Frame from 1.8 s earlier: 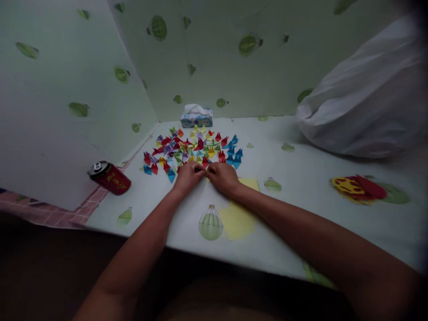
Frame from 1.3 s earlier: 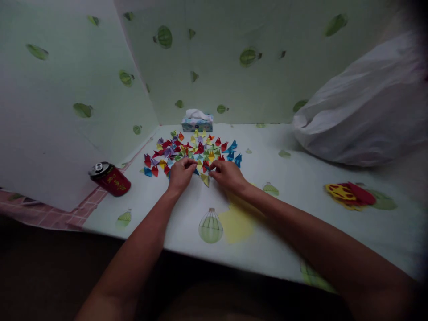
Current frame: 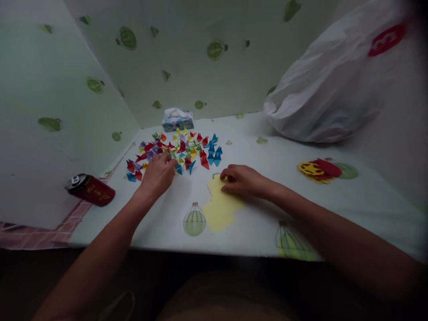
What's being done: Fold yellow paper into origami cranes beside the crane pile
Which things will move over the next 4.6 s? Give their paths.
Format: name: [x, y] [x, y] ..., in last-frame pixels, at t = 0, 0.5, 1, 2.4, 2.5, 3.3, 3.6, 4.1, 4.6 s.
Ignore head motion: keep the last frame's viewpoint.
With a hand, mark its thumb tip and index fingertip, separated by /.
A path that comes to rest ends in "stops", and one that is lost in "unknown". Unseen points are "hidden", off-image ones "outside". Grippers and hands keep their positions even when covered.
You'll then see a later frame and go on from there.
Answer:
yellow paper sheet: [219, 215] [220, 217] [218, 193] [215, 173] [215, 173] [213, 177] [213, 178] [213, 178] [216, 175]
left hand: [171, 169]/[176, 168] [211, 210]/[209, 208] [209, 193]/[207, 193] [208, 172]/[208, 171] [206, 174]/[208, 172] [213, 170]/[212, 181] [214, 172]/[212, 180] [213, 173]/[211, 180] [204, 164]/[213, 169]
right hand: [225, 188]/[222, 182] [230, 193]/[224, 189] [233, 182]/[229, 177] [221, 172]/[217, 170] [223, 173]/[218, 171] [225, 178]/[221, 183] [225, 179]/[220, 183] [219, 173]/[215, 175] [218, 172]/[226, 178]

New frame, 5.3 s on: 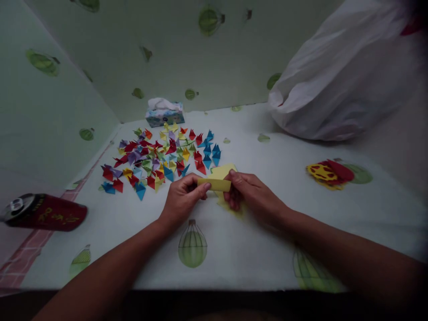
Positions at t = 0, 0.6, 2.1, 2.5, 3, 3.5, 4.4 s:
left hand: [211, 183]/[207, 193] [213, 185]/[207, 197] [217, 193]/[210, 199] [212, 183]/[209, 186] [211, 182]/[208, 192] [206, 177]/[203, 187] [206, 180]/[199, 171]
right hand: [224, 171]/[227, 195] [219, 186]/[232, 199] [215, 192]/[222, 196] [217, 189]/[224, 195] [216, 189]/[224, 196] [216, 189]/[226, 199] [220, 193]/[215, 196]

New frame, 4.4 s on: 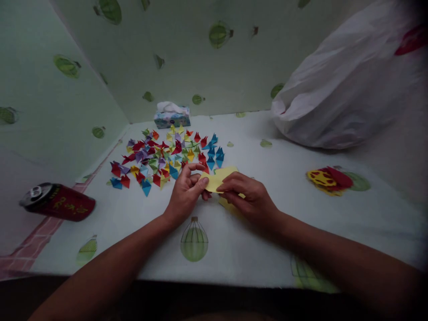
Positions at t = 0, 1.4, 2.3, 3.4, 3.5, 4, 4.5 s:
left hand: [211, 179]/[204, 170] [218, 184]/[215, 187] [224, 191]/[214, 184] [224, 191]/[211, 182] [224, 191]/[211, 182] [220, 190]/[208, 177] [218, 184]/[214, 192]
right hand: [223, 192]/[219, 194] [222, 190]/[225, 197] [223, 189]/[230, 198] [222, 190]/[230, 198] [221, 190]/[230, 198] [219, 191]/[226, 199] [220, 189]/[225, 199]

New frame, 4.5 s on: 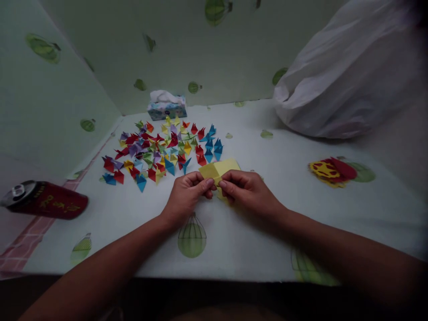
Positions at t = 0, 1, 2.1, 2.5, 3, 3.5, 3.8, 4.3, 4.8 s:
yellow paper sheet: [211, 174] [217, 178] [215, 187] [219, 190] [219, 190] [221, 186] [216, 185] [213, 191] [214, 182]
left hand: [216, 178]/[211, 186] [219, 181]/[211, 190] [222, 186]/[212, 180] [220, 184]/[213, 181] [216, 185]/[212, 181] [221, 193]/[216, 176] [223, 186]/[220, 187] [219, 188]/[213, 180] [212, 174]/[207, 167]
right hand: [218, 183]/[223, 193] [217, 182]/[231, 191] [215, 188]/[225, 190] [219, 186]/[223, 183] [221, 185]/[222, 182] [224, 180]/[226, 179] [220, 183]/[226, 180] [221, 188]/[215, 190] [219, 190]/[223, 198]

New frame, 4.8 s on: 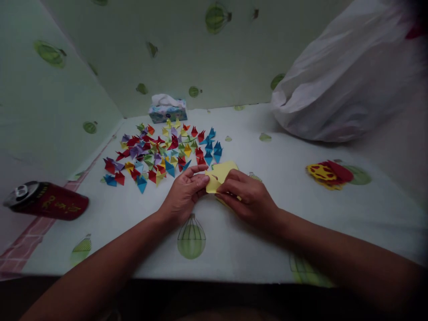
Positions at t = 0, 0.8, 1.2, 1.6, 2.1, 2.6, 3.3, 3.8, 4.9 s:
left hand: [212, 176]/[207, 169] [221, 185]/[212, 186] [223, 189]/[214, 194] [222, 190]/[212, 194] [217, 186]/[209, 191] [220, 185]/[212, 192] [220, 185]/[211, 194] stops
right hand: [219, 192]/[223, 200] [223, 184]/[227, 191] [224, 183]/[230, 191] [222, 183]/[230, 191] [219, 181]/[224, 186] [221, 182]/[226, 188] [215, 187]/[228, 200] [216, 185]/[227, 199] [222, 186]/[226, 197]

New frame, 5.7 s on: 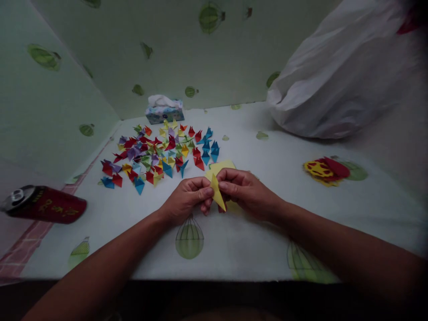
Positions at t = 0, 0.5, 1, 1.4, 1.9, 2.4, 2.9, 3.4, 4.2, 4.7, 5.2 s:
left hand: [216, 189]/[209, 197] [217, 191]/[210, 198] [216, 190]/[210, 197] [215, 190]/[211, 198] [215, 190]/[211, 197] [215, 188]/[208, 196] [214, 188]/[209, 195] [215, 189]/[210, 196] [214, 189]/[208, 196] [218, 186]/[207, 192] [216, 190]/[214, 182]
right hand: [216, 185]/[218, 187] [217, 186]/[218, 188] [216, 193]/[218, 190] [218, 193]/[218, 191] [218, 193]/[218, 191] [218, 189]/[218, 190] [217, 192]/[219, 190] [218, 194]/[218, 190] [218, 194]/[218, 190] [217, 190]/[224, 191] [221, 190]/[226, 197]

